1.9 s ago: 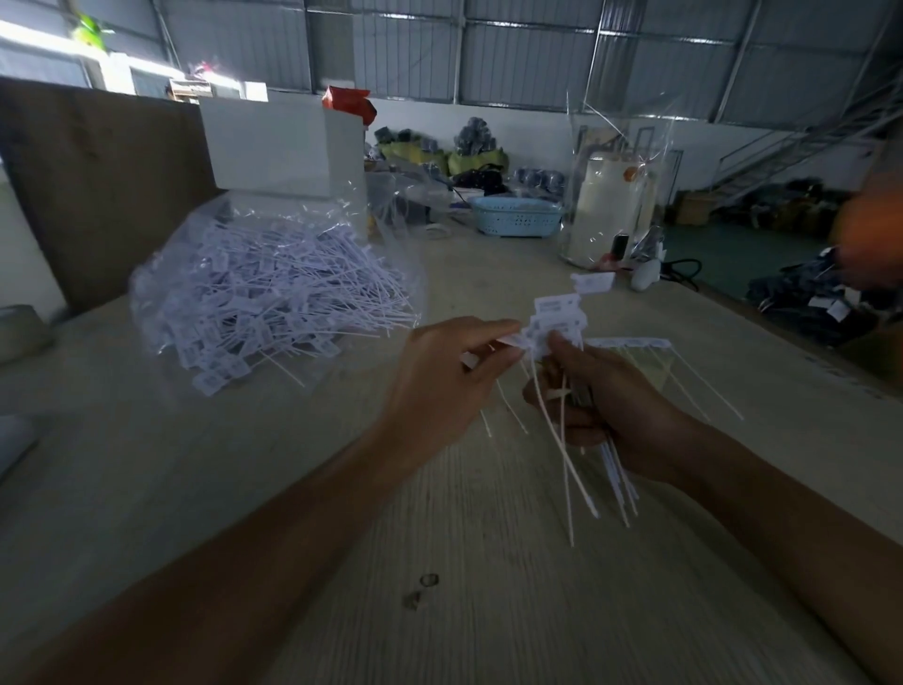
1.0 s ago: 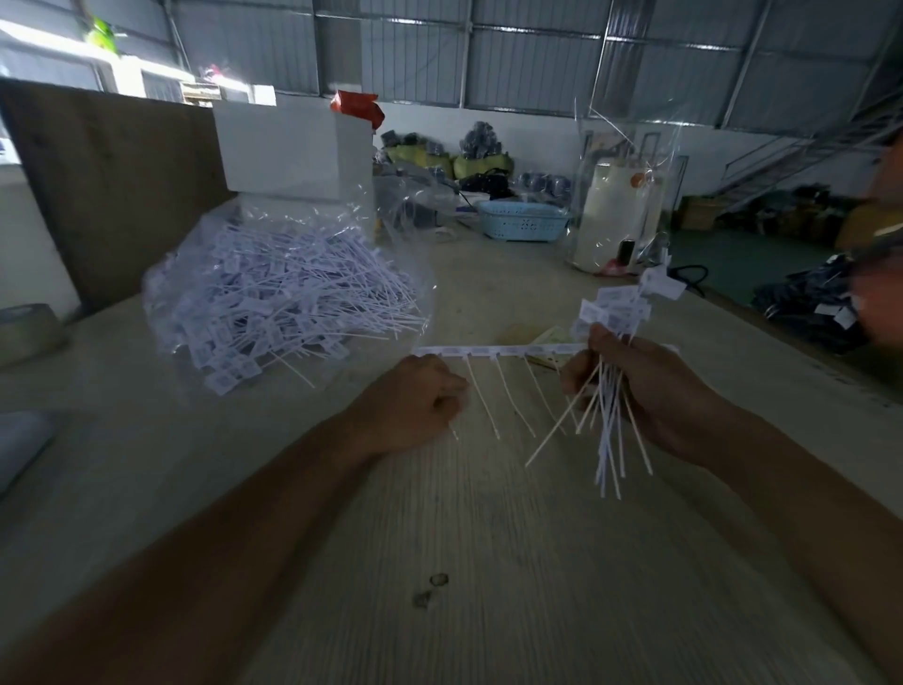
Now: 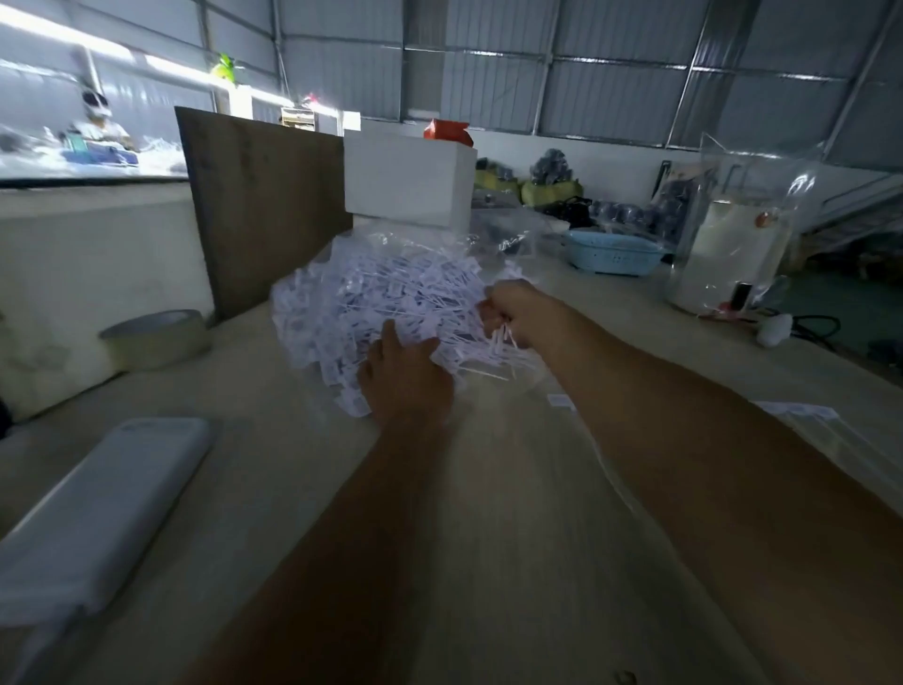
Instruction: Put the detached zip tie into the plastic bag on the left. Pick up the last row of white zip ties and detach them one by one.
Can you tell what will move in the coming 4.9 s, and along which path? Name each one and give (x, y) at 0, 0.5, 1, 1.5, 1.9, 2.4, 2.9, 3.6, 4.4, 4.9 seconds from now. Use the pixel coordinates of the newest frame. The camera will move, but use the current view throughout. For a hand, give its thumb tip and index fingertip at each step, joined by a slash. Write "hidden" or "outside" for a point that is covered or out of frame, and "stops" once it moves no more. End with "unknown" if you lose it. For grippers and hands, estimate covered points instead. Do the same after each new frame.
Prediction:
row of white zip ties: (783, 410) (783, 410) (783, 410) (677, 415) (699, 417) (690, 424) (652, 436) (555, 425) (542, 450) (541, 454)
left hand: (431, 364)/(437, 334) (443, 363)/(444, 327) (466, 369)/(473, 321) (595, 417)/(607, 392) (577, 415)/(585, 421) (507, 345)/(523, 353) (546, 358)/(548, 326) (686, 456)/(692, 431) (704, 438)/(681, 469) (711, 443)/(694, 436)
right hand: (485, 306)/(474, 309) (471, 293)/(495, 267) (483, 282)/(485, 268) (726, 433)/(705, 418) (739, 417)/(734, 417) (767, 453)/(739, 438) (760, 448)/(738, 446) (743, 443)/(710, 447) (764, 428)/(740, 437) (766, 423)/(755, 411)

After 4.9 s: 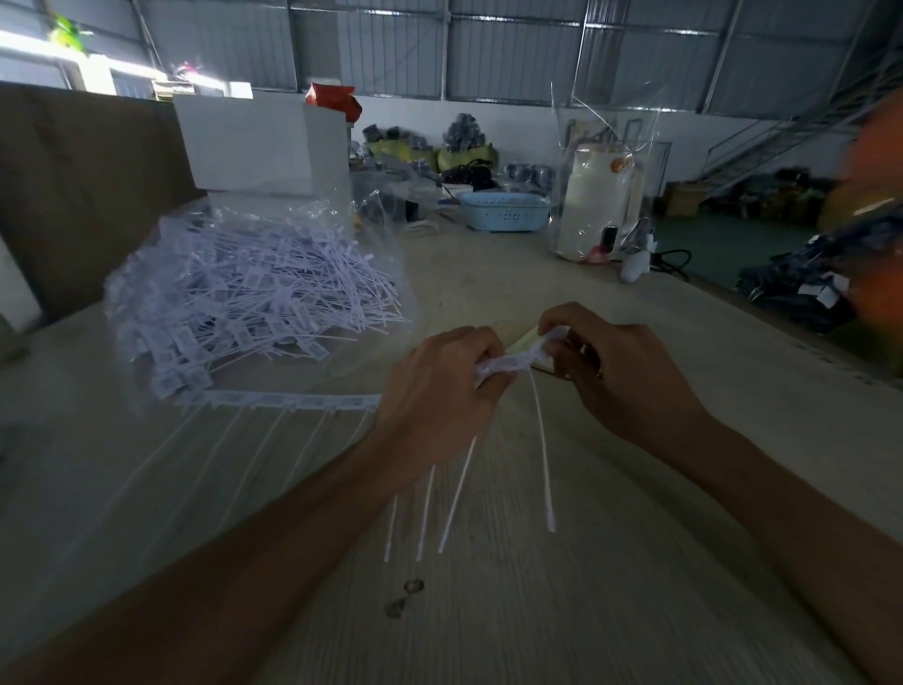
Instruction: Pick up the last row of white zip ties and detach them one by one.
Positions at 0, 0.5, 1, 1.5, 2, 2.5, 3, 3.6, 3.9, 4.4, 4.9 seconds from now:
row of white zip ties: (367, 403) (357, 397) (356, 396) (352, 398) (357, 397) (356, 393) (369, 387) (373, 384) (363, 388) (363, 403) (358, 406)
bunch of white zip ties: hidden hidden (608, 444) (608, 444) (569, 369) (555, 358) (573, 425) (603, 457) (614, 455) (542, 339) (538, 337)
left hand: (512, 367)/(500, 363) (507, 364)/(501, 363) (494, 377)/(506, 366) (491, 371)/(493, 375) (479, 380)/(493, 388) (495, 376)/(495, 366) (512, 369)/(493, 355) (529, 373)/(504, 355) (484, 394)/(492, 366) (490, 385)/(487, 407) (501, 384)/(501, 385)
right hand: (556, 342)/(546, 333) (621, 325)/(590, 329) (527, 359)/(523, 385) (534, 359)/(525, 362) (534, 363)/(526, 364) (548, 353)/(520, 323) (545, 360)/(518, 377) (516, 365)/(509, 383) (522, 364)/(508, 375) (528, 368)/(518, 369) (530, 365)/(514, 352)

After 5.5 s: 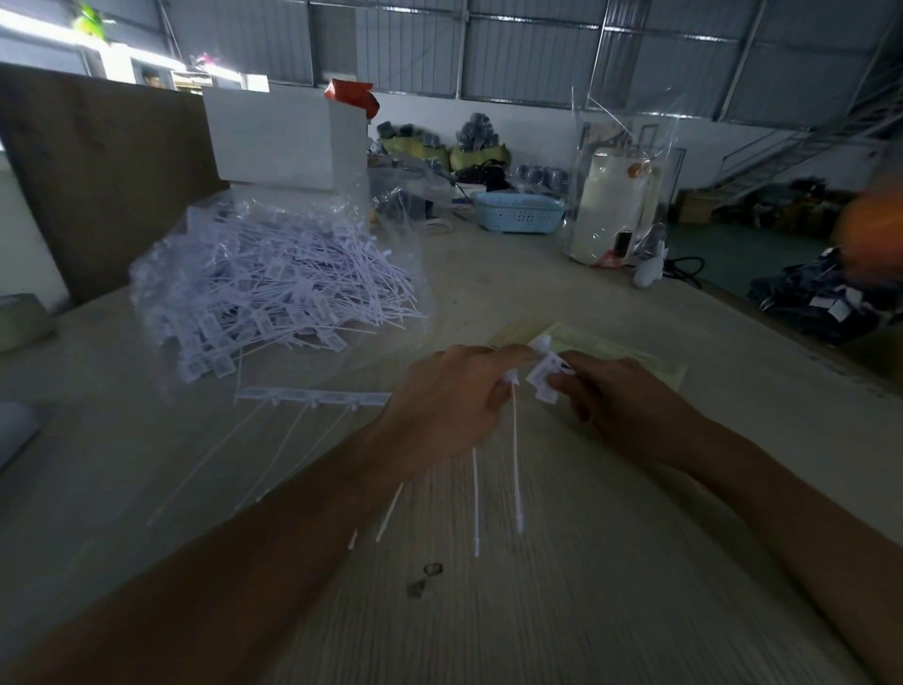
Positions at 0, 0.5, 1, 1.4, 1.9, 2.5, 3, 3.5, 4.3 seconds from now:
row of white zip ties: (377, 400) (381, 394) (406, 374) (383, 392) (384, 404) (385, 401) (386, 394) (407, 394) (389, 377)
bunch of white zip ties: (553, 369) (550, 347) (559, 324) (551, 338) (549, 336) (557, 342) (548, 336) (572, 318) (547, 324)
left hand: (510, 377)/(541, 346) (521, 383)/(519, 353) (542, 366)/(532, 338) (512, 380)/(516, 356) (517, 384)/(515, 381) (515, 374)/(515, 380) (516, 373)/(512, 395) (519, 368)/(535, 334) (512, 368)/(523, 352)
right hand: (556, 379)/(555, 401) (557, 359)/(553, 392) (544, 348)/(548, 386) (542, 355)/(541, 393) (541, 359)/(549, 374) (555, 359)/(576, 386) (551, 362)/(555, 379) (570, 336)/(567, 365) (539, 354)/(547, 381)

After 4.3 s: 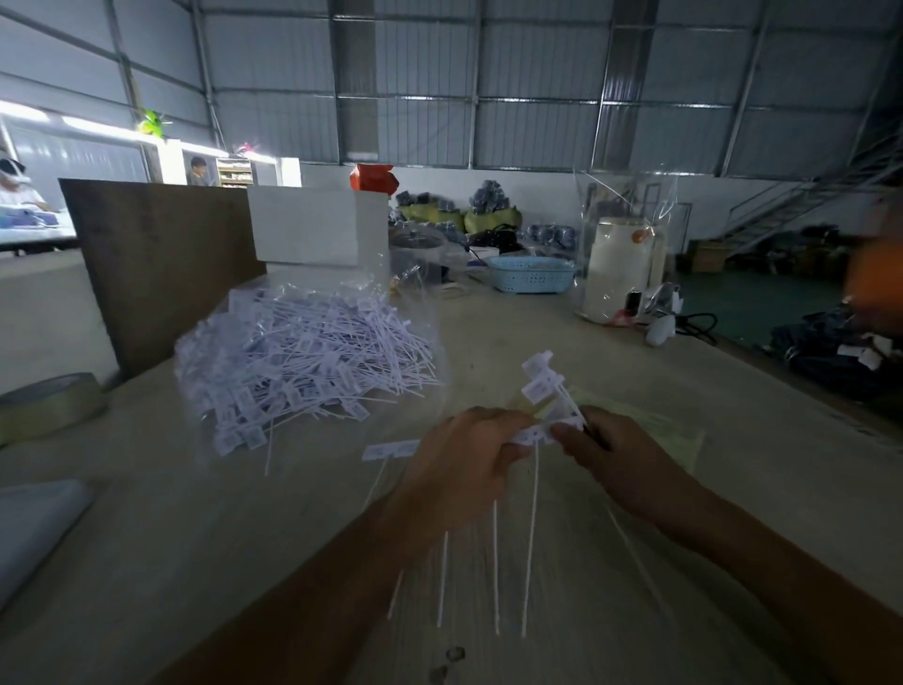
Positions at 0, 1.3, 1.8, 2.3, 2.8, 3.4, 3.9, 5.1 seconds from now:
row of white zip ties: (409, 449) (412, 468) (522, 441) (525, 429) (505, 511) (513, 458) (513, 439) (535, 446)
bunch of white zip ties: (559, 395) (542, 403) (559, 394) (572, 388) (572, 390) (564, 402) (575, 391) (564, 386)
left hand: (527, 440)/(537, 423) (546, 445)/(544, 434) (548, 436)/(554, 428) (527, 434)/(539, 413) (527, 439)/(542, 454) (508, 454)/(542, 445) (512, 441)/(541, 394) (529, 433)/(543, 421)
right hand: (553, 424)/(562, 452) (547, 419)/(553, 460) (558, 415)/(567, 451) (565, 408)/(572, 445) (564, 416)/(561, 436) (567, 422)/(562, 434) (586, 414)/(580, 443) (556, 425)/(579, 451)

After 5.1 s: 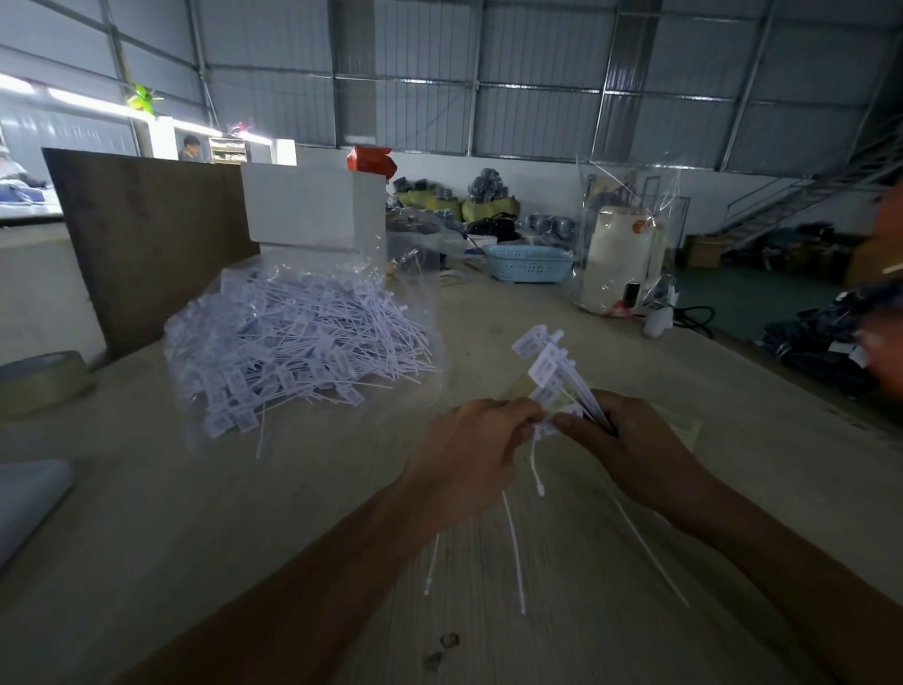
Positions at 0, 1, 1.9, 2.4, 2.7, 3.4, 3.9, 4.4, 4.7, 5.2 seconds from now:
row of white zip ties: (533, 434) (537, 431) (518, 417) (521, 430) (530, 418) (534, 418) (535, 411) (532, 407) (527, 402) (509, 385)
bunch of white zip ties: (564, 374) (565, 377) (566, 391) (556, 395) (585, 380) (592, 376) (589, 378) (580, 388) (582, 383) (566, 389)
left hand: (527, 420)/(542, 408) (540, 428)/(559, 409) (537, 421)/(530, 399) (557, 443)/(546, 416) (534, 423)/(539, 394) (523, 411)/(534, 414) (519, 409)/(537, 420) (516, 406)/(542, 396) (509, 401)/(532, 389) (500, 388)/(519, 373)
right hand: (555, 413)/(577, 439) (555, 422)/(566, 434) (574, 410)/(587, 451) (546, 414)/(553, 456) (569, 406)/(577, 436) (574, 399)/(580, 434) (571, 397)/(574, 429) (559, 411)/(577, 430) (570, 395)/(578, 433) (557, 412)/(558, 443)

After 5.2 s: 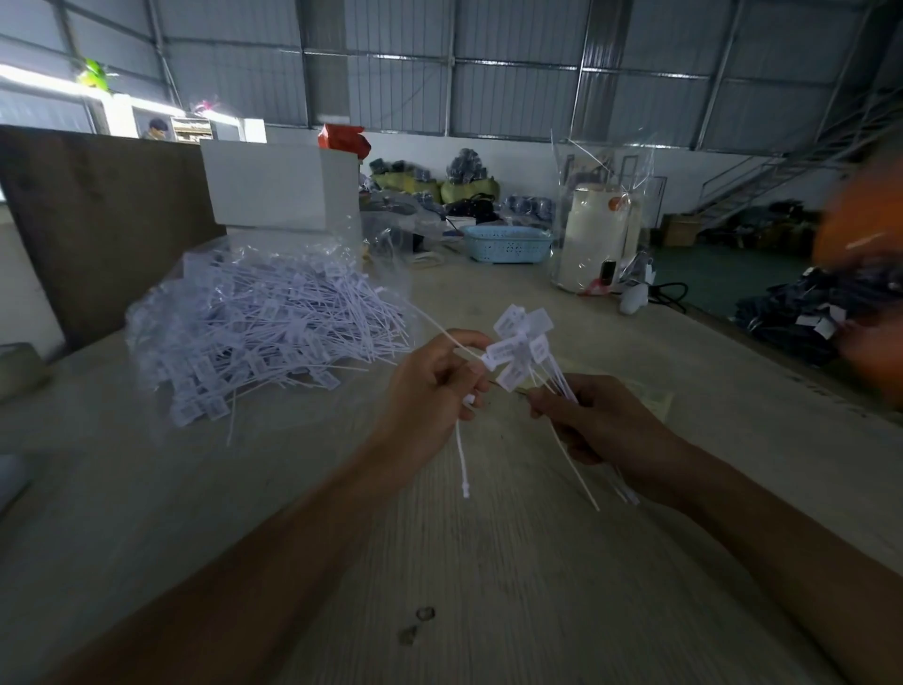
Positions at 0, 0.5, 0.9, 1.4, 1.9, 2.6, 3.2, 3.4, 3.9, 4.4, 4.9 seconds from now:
row of white zip ties: (483, 362) (481, 366) (469, 372) (486, 384) (495, 394) (512, 389) (510, 395) (510, 395) (506, 392) (500, 391) (477, 374)
bunch of white zip ties: (539, 363) (541, 365) (541, 366) (563, 356) (534, 366) (555, 356) (553, 357) (553, 357) (550, 354) (545, 353) (555, 352)
left hand: (474, 365)/(492, 349) (466, 367)/(486, 362) (459, 363)/(486, 366) (508, 391)/(500, 366) (528, 410)/(516, 383) (502, 396)/(511, 376) (503, 385)/(515, 366) (504, 388)/(520, 379) (497, 382)/(504, 411) (487, 374)/(477, 367) (477, 363)/(482, 367)
right hand: (530, 386)/(533, 418) (533, 390)/(541, 419) (535, 389)/(545, 421) (555, 367)/(561, 404) (528, 382)/(515, 421) (538, 382)/(542, 413) (539, 384)/(547, 415) (540, 385)/(549, 416) (539, 383)/(546, 416) (533, 382)/(540, 418) (540, 370)/(544, 406)

